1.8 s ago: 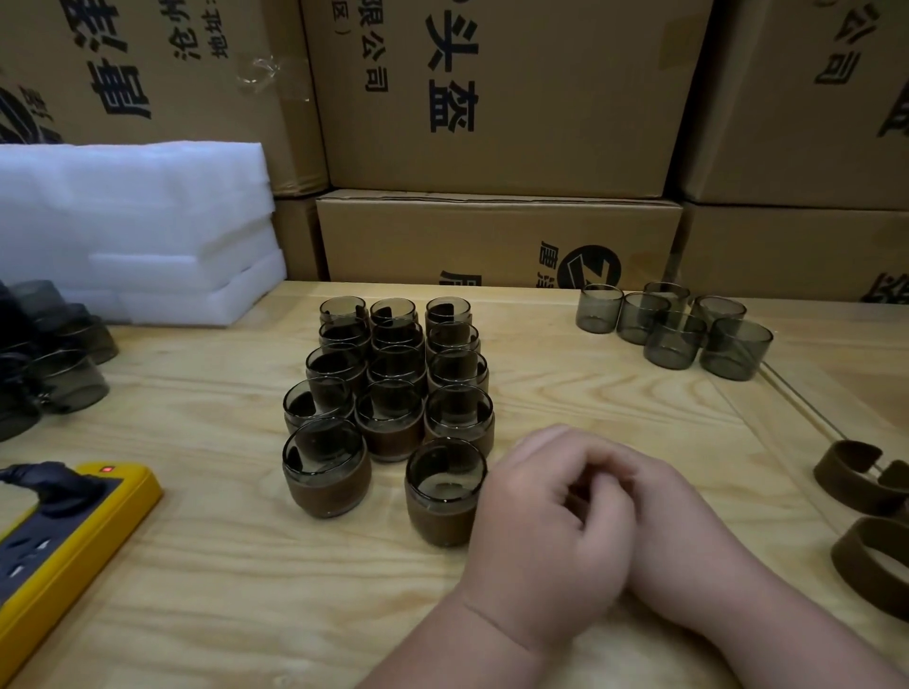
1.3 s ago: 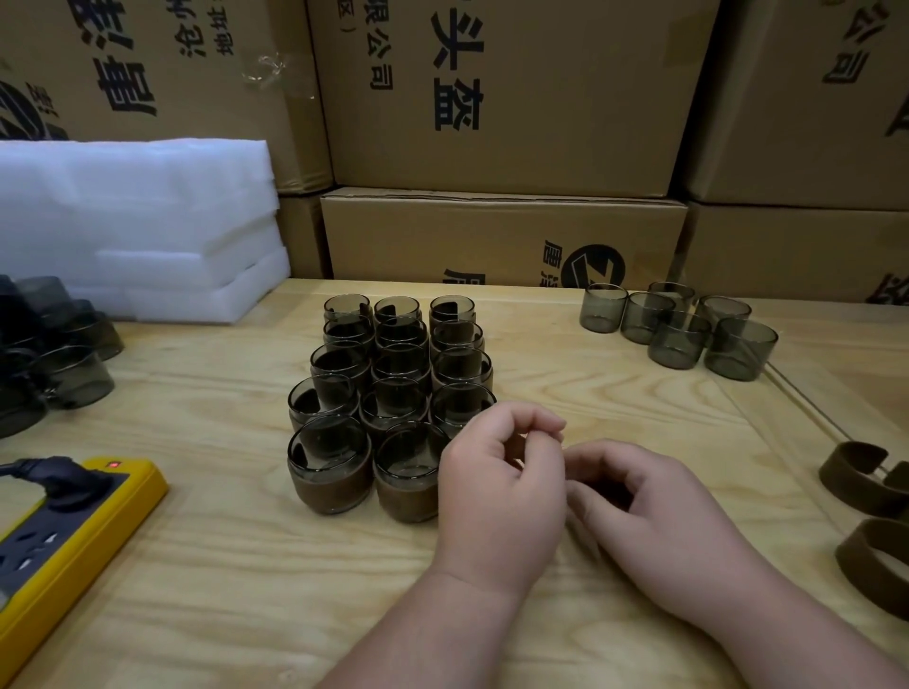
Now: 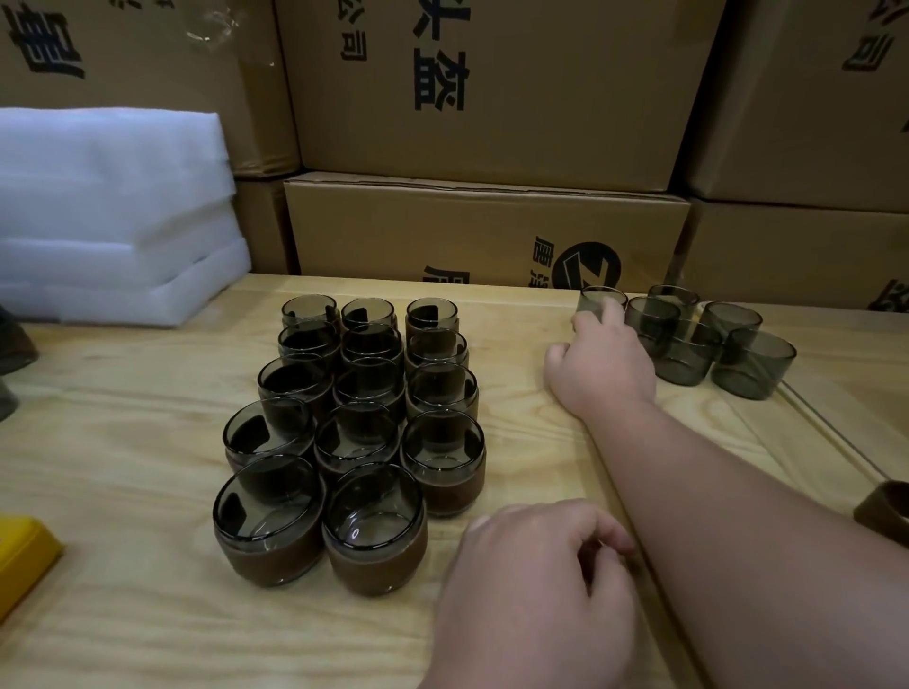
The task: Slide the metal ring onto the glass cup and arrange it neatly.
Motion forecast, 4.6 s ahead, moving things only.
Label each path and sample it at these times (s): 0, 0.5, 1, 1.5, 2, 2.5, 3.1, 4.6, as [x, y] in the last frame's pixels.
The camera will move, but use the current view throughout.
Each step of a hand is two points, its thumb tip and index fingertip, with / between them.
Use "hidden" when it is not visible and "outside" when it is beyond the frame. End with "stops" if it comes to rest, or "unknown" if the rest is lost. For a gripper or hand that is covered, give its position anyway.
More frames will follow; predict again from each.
smoked glass cup: [599, 305] [592, 329] [628, 494] [613, 512] [594, 488] [592, 490] [617, 509] [593, 480]
left hand: [619, 554]/[637, 517] [608, 548]/[631, 516] [647, 568]/[556, 406] [684, 606]/[619, 478] [647, 561]/[609, 448] [635, 564]/[631, 459] [637, 573]/[689, 466] [661, 558]/[618, 447]
right hand: [564, 340]/[579, 323] [571, 350]/[589, 318] [678, 510]/[678, 462] [695, 482]/[676, 436] [632, 547]/[595, 466] [642, 561]/[595, 465] [595, 566]/[633, 471] [644, 485]/[609, 459]

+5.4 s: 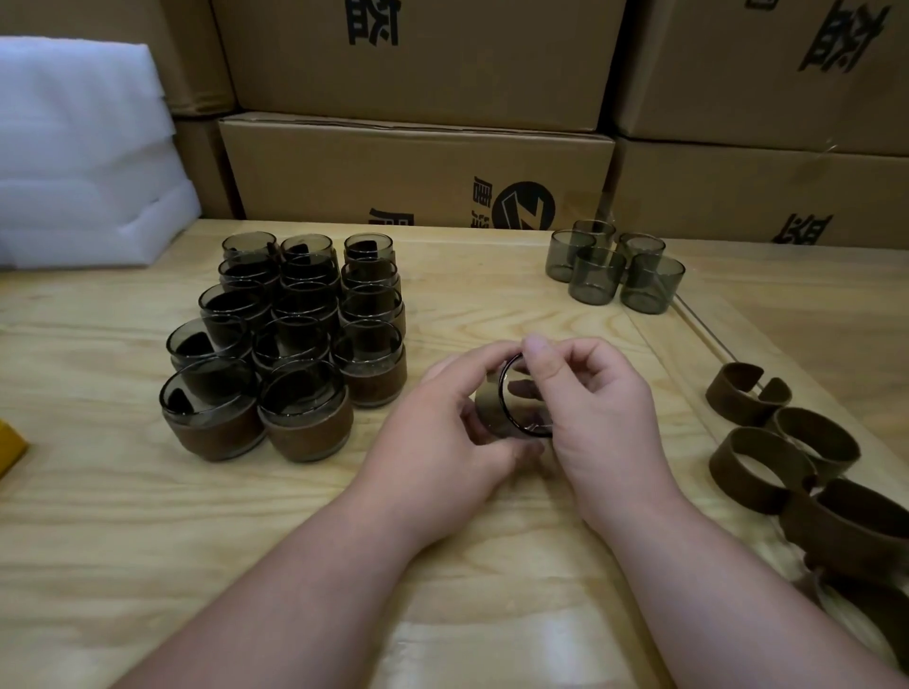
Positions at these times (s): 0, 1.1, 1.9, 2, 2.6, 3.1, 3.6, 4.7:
smoked glass cup: [514, 396] [526, 430] [498, 386] [501, 398] [502, 411] [490, 394] [487, 399] [501, 400]
brown split ring: [761, 469] [761, 469] [761, 469] [761, 469] [736, 421] [634, 386] [625, 379] [558, 422]
left hand: [539, 448]/[545, 346] [533, 472]/[576, 376] [531, 412]/[542, 349] [529, 422]/[535, 351] [556, 436]/[517, 345] [532, 408]/[559, 378] [522, 421]/[508, 339] [534, 433]/[500, 321]
right hand: [523, 341]/[533, 365] [524, 344]/[556, 388] [573, 357]/[577, 348] [579, 362]/[589, 346] [567, 380]/[593, 355] [562, 377]/[560, 364] [593, 380]/[583, 355] [578, 366]/[577, 353]

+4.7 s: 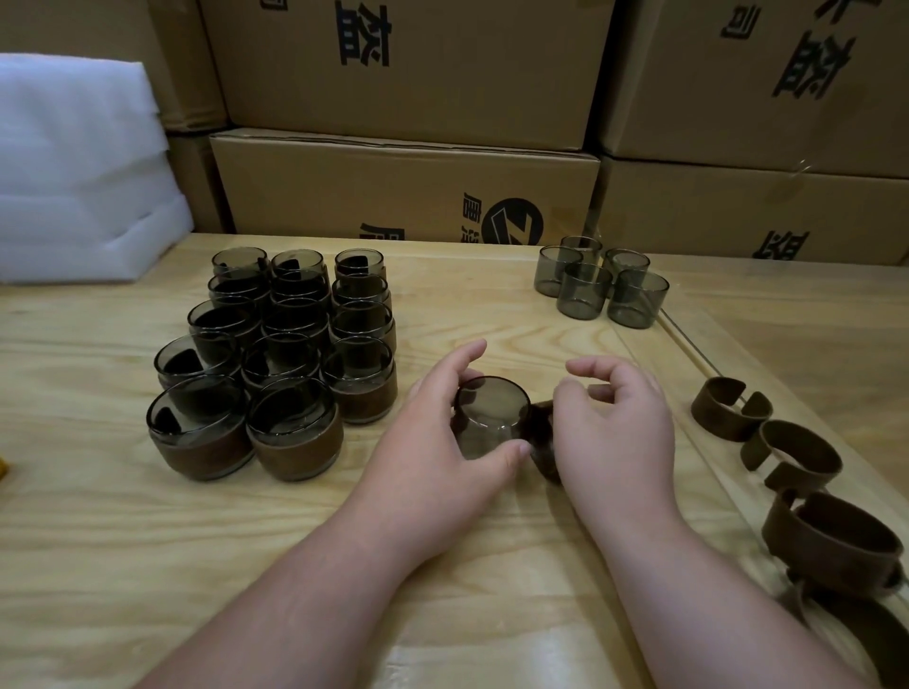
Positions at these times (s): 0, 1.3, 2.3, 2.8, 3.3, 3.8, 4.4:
brown split ring: [547, 438] [491, 374] [491, 361] [507, 386] [506, 394] [504, 395] [499, 410]
left hand: [523, 450]/[489, 339] [482, 388]/[472, 337] [507, 388]/[469, 329] [501, 415]/[480, 343] [503, 402]/[477, 342] [456, 411]/[483, 367] [453, 431]/[474, 375]
right hand: [565, 383]/[564, 369] [473, 405]/[514, 343] [500, 393]/[517, 331] [518, 406]/[529, 357] [545, 383]/[537, 361] [570, 385]/[533, 407] [551, 386]/[542, 430]

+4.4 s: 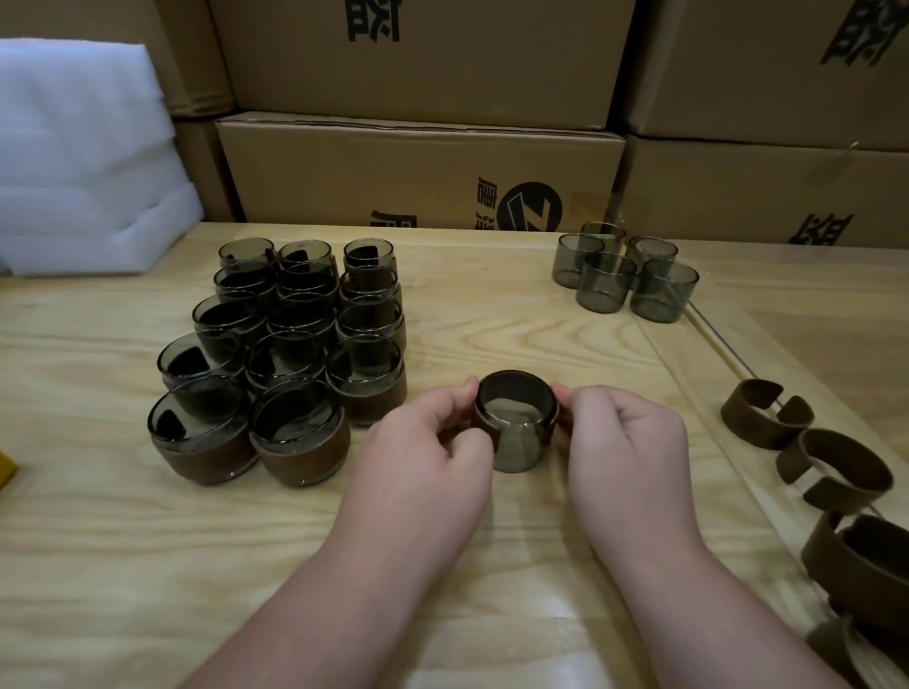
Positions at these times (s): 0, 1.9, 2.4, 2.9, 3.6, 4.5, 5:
smoked glass cup: [514, 420] hidden [337, 439] stops
brown split ring: [514, 415] hidden [339, 456] stops
smoked glass cup: [605, 283] [605, 283] [605, 283] [605, 283] [593, 292] [553, 403] [532, 431]
left hand: [465, 436]/[488, 376] [556, 483]/[588, 484] [533, 474]/[571, 469] [542, 466]/[560, 434] [495, 416]/[513, 402] [512, 448]/[514, 344] [556, 478]/[541, 379]

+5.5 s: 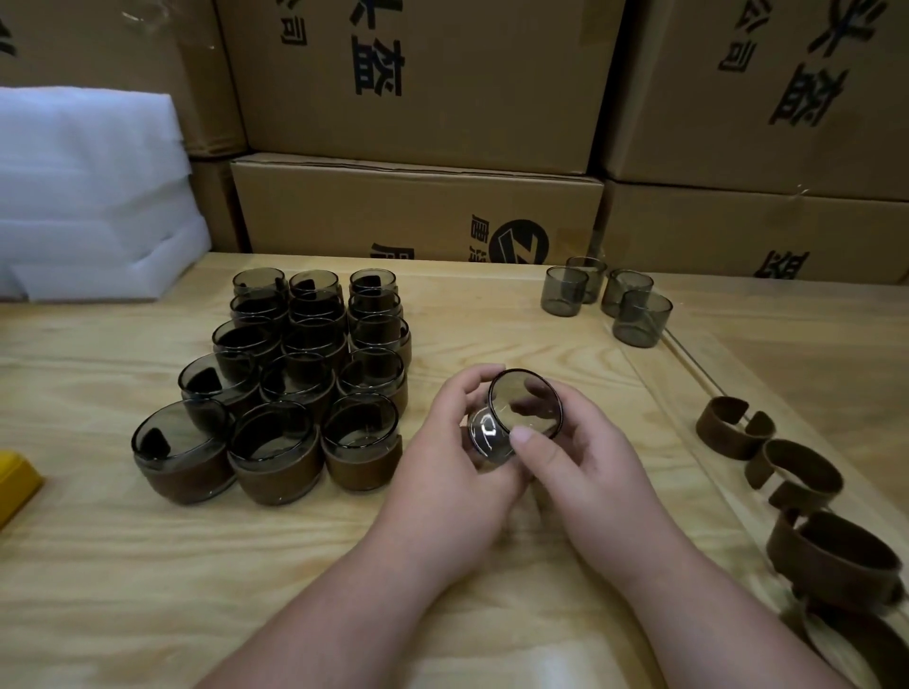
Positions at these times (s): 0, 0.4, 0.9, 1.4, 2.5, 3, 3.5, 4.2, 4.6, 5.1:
smoked glass cup: [514, 416] [535, 428] [535, 439] [535, 435] [539, 447] [518, 435] [526, 415] [534, 439] [541, 433] [532, 421]
left hand: [534, 459]/[518, 372] [532, 475]/[538, 385] [552, 491]/[544, 395] [539, 480]/[543, 390] [546, 492]/[556, 405] [561, 474]/[525, 351] [548, 455]/[517, 373] [522, 481]/[551, 404] [559, 486]/[538, 392] [557, 470]/[523, 389]
right hand: [518, 437]/[508, 393] [513, 436]/[535, 404] [581, 389]/[541, 414] [516, 419]/[526, 401] [517, 426]/[532, 390] [537, 398]/[525, 401] [527, 421]/[526, 377] [523, 404]/[543, 404] [580, 402]/[548, 407] [553, 413]/[530, 390]

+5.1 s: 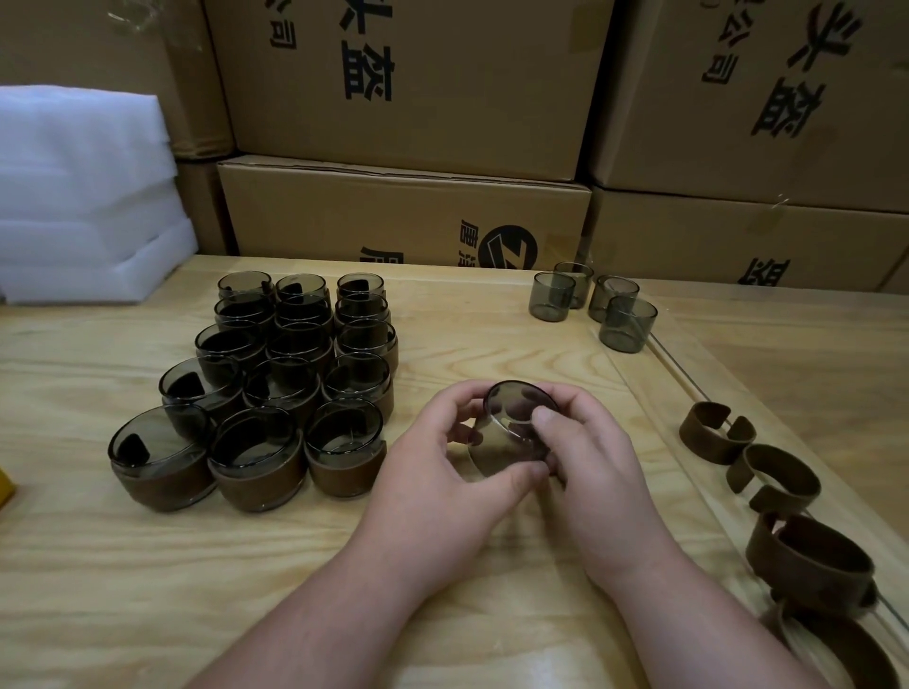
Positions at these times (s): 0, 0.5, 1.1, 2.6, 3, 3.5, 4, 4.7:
smoked glass cup: [513, 428] [525, 443] [520, 438] [533, 468] [533, 467] [514, 453] stops
brown split ring: [716, 432] [716, 432] [716, 432] [671, 406] [625, 383] [548, 377] [540, 386] [514, 411]
left hand: [541, 476]/[508, 395] [544, 502]/[533, 403] [551, 490]/[511, 404] [566, 515]/[537, 408] [565, 508]/[533, 405] [533, 469]/[502, 368] [522, 446]/[495, 358] [522, 444]/[500, 386]
right hand: [537, 419]/[515, 396] [514, 414]/[509, 405] [592, 403]/[581, 388] [602, 419]/[623, 405] [593, 402]/[594, 379] [550, 398]/[574, 397] [547, 426]/[539, 402] [522, 452]/[547, 370]

